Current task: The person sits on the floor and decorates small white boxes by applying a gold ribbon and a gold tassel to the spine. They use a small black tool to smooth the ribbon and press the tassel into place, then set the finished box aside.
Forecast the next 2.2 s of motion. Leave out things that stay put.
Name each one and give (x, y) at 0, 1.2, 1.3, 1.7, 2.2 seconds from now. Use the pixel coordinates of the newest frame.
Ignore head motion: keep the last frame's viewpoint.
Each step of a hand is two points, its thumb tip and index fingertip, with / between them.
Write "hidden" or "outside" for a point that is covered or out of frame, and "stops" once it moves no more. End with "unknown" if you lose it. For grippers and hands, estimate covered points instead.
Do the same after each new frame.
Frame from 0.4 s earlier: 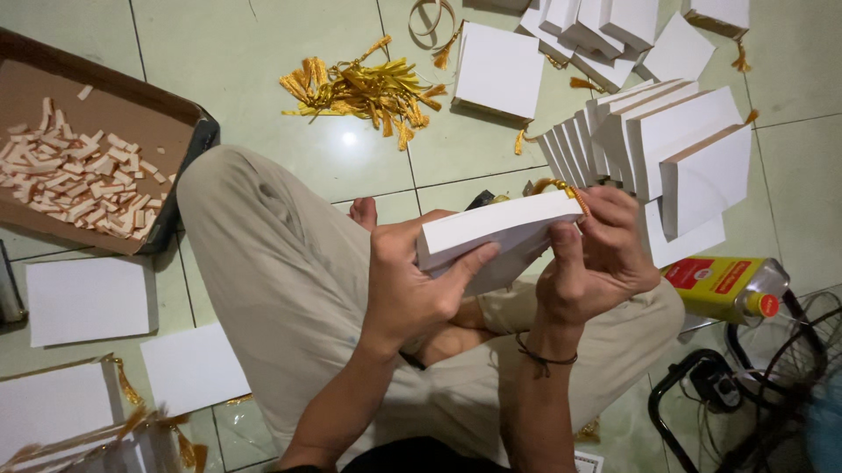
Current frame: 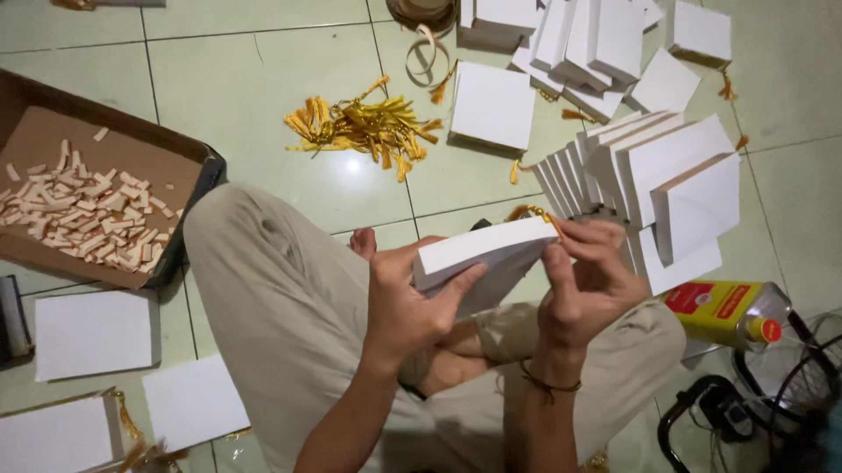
small white box with gold tassel: (487, 260) (504, 257) (503, 257) (496, 254) (489, 250)
left hand: (481, 273)/(470, 264) (499, 272)/(489, 262) (498, 272)/(488, 261) (491, 268)/(481, 254) (485, 264)/(475, 249)
right hand: (542, 250)/(556, 252) (558, 241)/(571, 242) (559, 241)/(570, 245) (546, 242)/(563, 251) (538, 235)/(551, 245)

